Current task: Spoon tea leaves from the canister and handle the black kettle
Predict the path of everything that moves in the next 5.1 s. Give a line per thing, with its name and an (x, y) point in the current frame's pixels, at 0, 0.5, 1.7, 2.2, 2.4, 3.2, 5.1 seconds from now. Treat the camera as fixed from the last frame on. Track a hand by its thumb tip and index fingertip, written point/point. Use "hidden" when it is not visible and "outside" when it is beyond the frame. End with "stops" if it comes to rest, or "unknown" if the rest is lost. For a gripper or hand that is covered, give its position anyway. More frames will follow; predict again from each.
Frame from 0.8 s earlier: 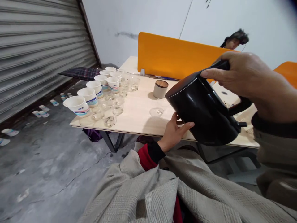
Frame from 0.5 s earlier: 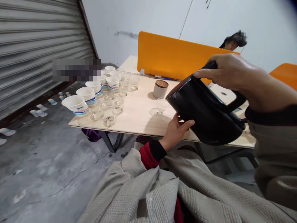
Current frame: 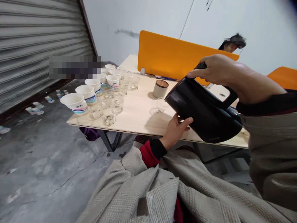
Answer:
black electric kettle: (203, 110) (200, 110) (199, 108) (198, 108) (199, 108) (198, 108) (197, 86)
left hand: (194, 117)/(187, 112) (192, 116)/(186, 112) (191, 115)/(186, 114) (192, 115)/(187, 113) (192, 115)/(187, 113) (192, 114)/(187, 113) (152, 107)/(149, 103)
right hand: (185, 76)/(200, 74) (182, 77)/(193, 75) (177, 78)/(187, 78) (176, 77)/(186, 77) (176, 77)/(187, 76) (176, 77)/(187, 76) (225, 69)/(227, 70)

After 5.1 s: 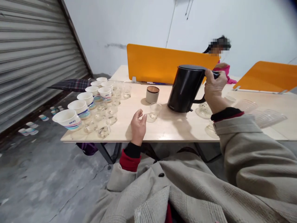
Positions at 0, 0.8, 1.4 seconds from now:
left hand: (145, 114)/(142, 110) (150, 115)/(145, 107) (153, 118)/(151, 108)
right hand: (207, 70)/(209, 71) (201, 77)/(211, 74) (160, 110)/(155, 108)

